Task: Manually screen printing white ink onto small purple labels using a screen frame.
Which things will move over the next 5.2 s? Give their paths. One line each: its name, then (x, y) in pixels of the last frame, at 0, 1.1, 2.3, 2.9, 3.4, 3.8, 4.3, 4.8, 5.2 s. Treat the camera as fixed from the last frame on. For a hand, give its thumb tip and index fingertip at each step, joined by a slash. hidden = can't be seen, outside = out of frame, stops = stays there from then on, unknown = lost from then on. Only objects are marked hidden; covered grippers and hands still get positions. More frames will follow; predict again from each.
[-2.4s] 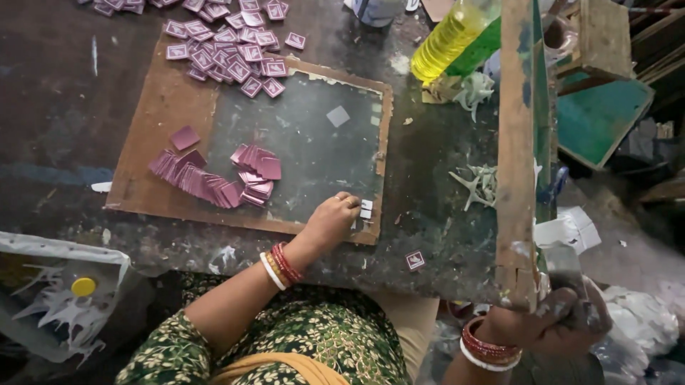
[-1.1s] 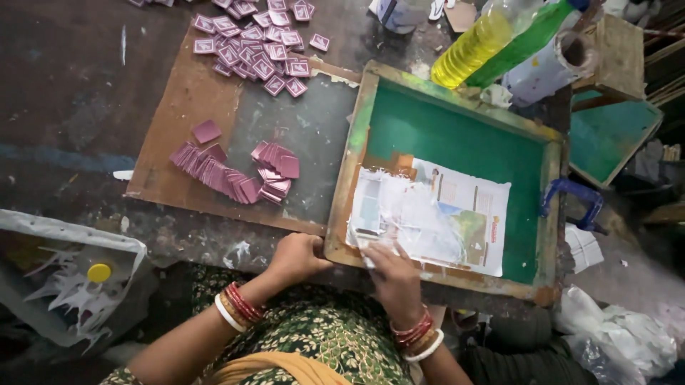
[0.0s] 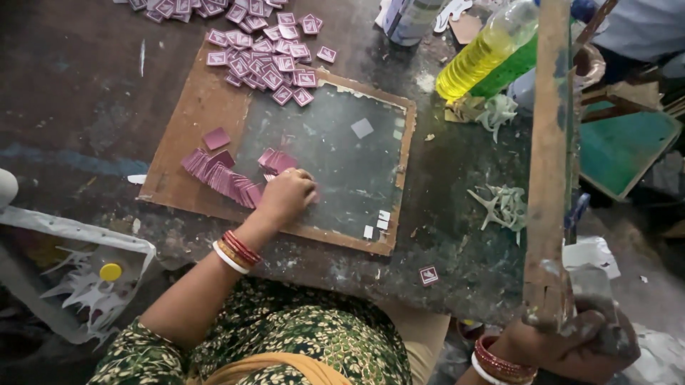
wooden screen frame with green mesh: (559, 160) (557, 166) (476, 179) (547, 163) (552, 168) (557, 175) (479, 172) (447, 180) (450, 184)
small ink-stained squeegee: (591, 289) (582, 284) (436, 265) (586, 292) (590, 289) (594, 297) (433, 261) (393, 232) (381, 192)
small purple label: (311, 196) (373, 211) (374, 216) (299, 102) (286, 60) stops
small purple label: hidden hidden hidden hidden (334, 206) (371, 215) hidden hidden hidden
left hand: (313, 197)/(309, 190) (368, 228)/(376, 223) (363, 293)/(356, 277) (316, 162)/(302, 131) (329, 215)/(336, 207) (366, 231)/(377, 220) (359, 262)/(361, 257) (339, 264)/(322, 253) (338, 266)/(322, 249)
right hand: (597, 317)/(597, 309) (594, 312)/(596, 304) (433, 270)/(438, 259) (593, 319)/(595, 315) (600, 316)/(607, 314) (608, 323)/(617, 320) (433, 257)/(436, 246) (393, 235)/(387, 230) (377, 204)/(372, 194)

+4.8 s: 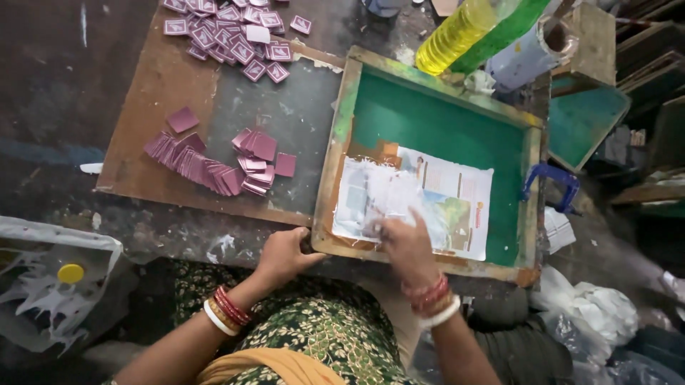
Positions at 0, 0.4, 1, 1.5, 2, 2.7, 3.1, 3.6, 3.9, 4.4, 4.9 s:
wooden screen frame with green mesh: (433, 169) (436, 173) (483, 159) (528, 152) (531, 161) (441, 173) (441, 169) (510, 152) (545, 154) (535, 154) (535, 159)
small ink-stained squeegee: (380, 222) (367, 182) (479, 270) (559, 271) (558, 272) (382, 227) (360, 212) (510, 258) (572, 266) (564, 267) (558, 269)
small purple label: hidden hidden (360, 206) (277, 83) hidden hidden hidden hidden hidden hidden hidden
small purple label: (285, 165) (285, 165) (285, 165) (285, 165) (358, 201) hidden hidden (362, 202) (346, 152) hidden hidden
small purple label: hidden hidden hidden hidden hidden hidden hidden hidden hidden (297, 182) (357, 197)
left hand: (324, 256)/(307, 245) (324, 258)/(307, 241) (358, 258)/(368, 224) (288, 151)/(274, 119) (354, 213)/(362, 206) (335, 257)/(327, 250) (324, 254)/(307, 243) (365, 242)/(374, 212) (337, 175)/(346, 152) (309, 183)/(302, 182) (352, 212)/(361, 204)
right hand: (379, 225)/(373, 220) (364, 194)/(358, 184) (469, 271)/(473, 261) (565, 298)/(571, 293) (572, 294)/(577, 288) (386, 229)/(386, 218) (360, 221)/(352, 212) (510, 274)/(515, 264) (582, 299)/(580, 293) (574, 295)/(578, 291) (571, 295)/(578, 289)

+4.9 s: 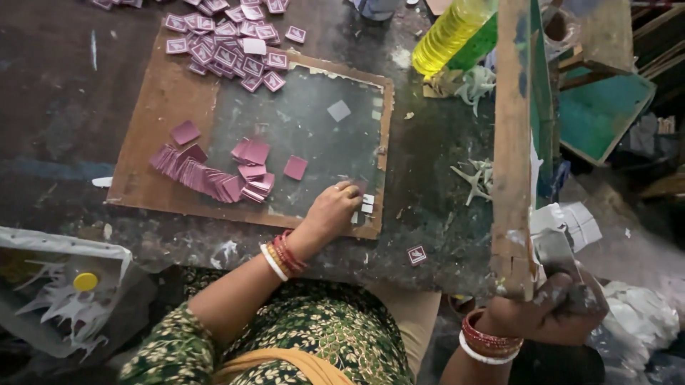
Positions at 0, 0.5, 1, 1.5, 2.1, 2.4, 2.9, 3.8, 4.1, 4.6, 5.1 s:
wooden screen frame with green mesh: (524, 144) (494, 137) (437, 168) (461, 156) (527, 144) (518, 145) (521, 143) (434, 161) (453, 157) (534, 144) (527, 144)
small ink-stained squeegee: (554, 255) (496, 255) (366, 177) (426, 250) (561, 262) (552, 251) (548, 247) (357, 219) (415, 250) (573, 260) (563, 258)
small purple label: (354, 195) (354, 199) (354, 199) (354, 199) (276, 87) hidden hidden hidden hidden hidden hidden
small purple label: (295, 167) (295, 167) (295, 167) (295, 167) (295, 167) (340, 184) (356, 196) (353, 199) (352, 200) (327, 147) hidden
left hand: (352, 211)/(361, 202) (355, 241)/(364, 233) (324, 255)/(308, 243) (353, 273)/(351, 258) (295, 151)/(286, 127) (333, 200)/(339, 194) (350, 211)/(361, 204) (318, 252)/(307, 240) (351, 283)/(349, 266) (326, 172)/(335, 148) (308, 188)/(302, 184)
right hand: (567, 280)/(576, 274) (508, 265)/(506, 259) (362, 184)/(356, 176) (424, 254)/(425, 250) (572, 288)/(576, 288) (566, 276)/(574, 278) (557, 272)/(567, 267) (356, 233)/(348, 221) (411, 249)/(417, 241) (584, 292)/(591, 287) (573, 285)/(577, 282)

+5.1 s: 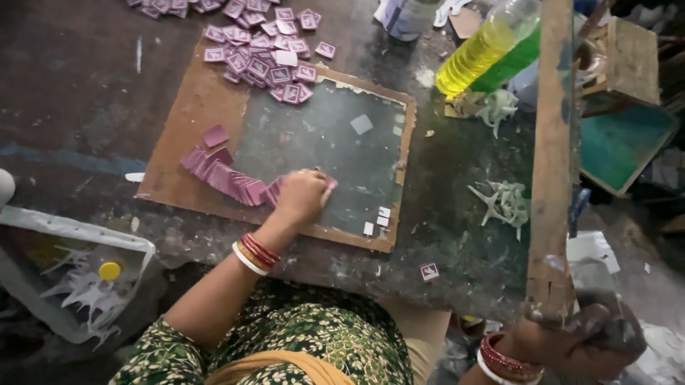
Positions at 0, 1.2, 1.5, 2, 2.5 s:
wooden screen frame with green mesh: (559, 160) (511, 164) (463, 181) (451, 180) (451, 181)
small ink-stained squeegee: (591, 280) (494, 266) (407, 188) (385, 219) (373, 245)
small purple label: (329, 184) (377, 206) hidden hidden hidden
left hand: (328, 191)/(322, 186) (377, 253)/(382, 248) (342, 262)/(323, 245) (344, 261)/(326, 244) (346, 264)/(332, 243)
right hand: (601, 309)/(605, 307) (489, 274)/(493, 265) (403, 194)/(400, 186) (386, 225)/(382, 217) (378, 258)/(372, 244)

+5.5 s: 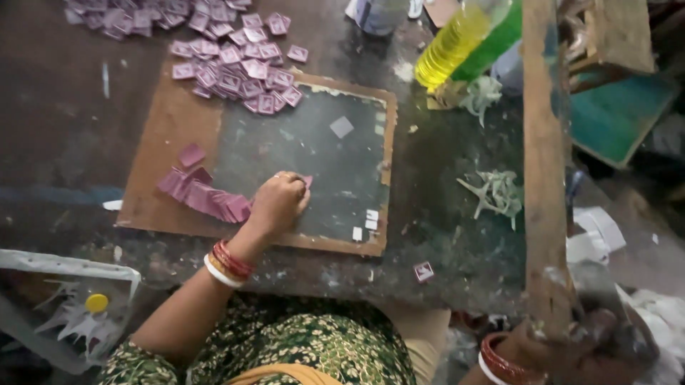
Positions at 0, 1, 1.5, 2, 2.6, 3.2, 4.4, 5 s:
wooden screen frame with green mesh: (551, 166) (499, 164) (440, 186) (456, 168) (536, 165) (528, 159) (535, 161) (450, 169)
small ink-stained squeegee: (591, 283) (508, 278) (364, 197) (438, 276) (583, 284) (574, 281) (577, 278) (394, 251)
small purple label: (306, 183) (357, 219) (357, 219) (357, 219) (357, 219) hidden hidden hidden
small purple label: hidden (291, 188) (291, 188) (291, 188) (291, 188) (292, 190) (358, 213) hidden
left hand: (314, 197)/(305, 201) (364, 262)/(371, 254) (328, 280)/(314, 268) (356, 308)/(355, 292) (351, 207)/(348, 203) (296, 197)/(292, 190) (359, 231)/(364, 224) (338, 258)/(329, 264)
right hand: (618, 342)/(638, 332) (514, 280)/(517, 273) (364, 211)/(358, 201) (431, 273)/(434, 265) (594, 312)/(597, 308) (582, 309)/(589, 304) (594, 304)/(600, 299) (397, 259)/(397, 248)

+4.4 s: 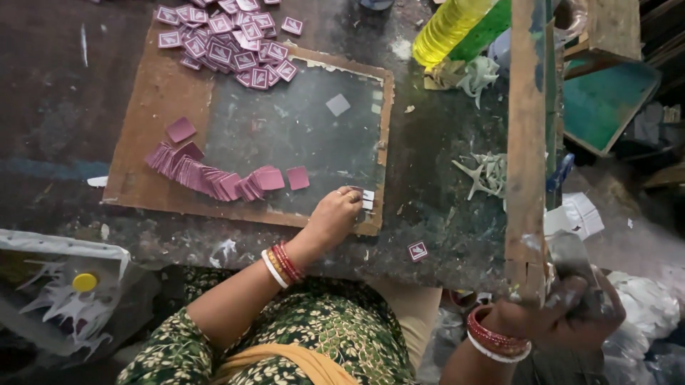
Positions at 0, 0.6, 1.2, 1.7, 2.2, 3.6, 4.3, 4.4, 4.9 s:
wooden screen frame with green mesh: (535, 144) (449, 152) (430, 158) (431, 159) (455, 158) (521, 143) (433, 160) (431, 159) (472, 147)
small ink-stained squeegee: (569, 257) (392, 231) (409, 225) (359, 174) (423, 254) (547, 248) (361, 174) (358, 196) (475, 251)
small purple label: (298, 178) (298, 178) (298, 178) (298, 178) (298, 178) (355, 194) stops
left hand: (354, 213)/(360, 206) (335, 239)/(324, 245) (328, 256)/(311, 240) (326, 255)/(306, 240) (354, 278)/(353, 251) (353, 209)/(360, 206) (320, 253)/(305, 241) (318, 254)/(304, 242) (354, 234)/(355, 228)
right hand: (585, 281)/(589, 277) (395, 239)/(395, 229) (405, 231)/(407, 227) (361, 189)/(353, 180) (418, 251)/(421, 242) (559, 275)/(569, 270) (359, 184)/(354, 176) (358, 208)/(349, 197) (457, 248)/(461, 238)

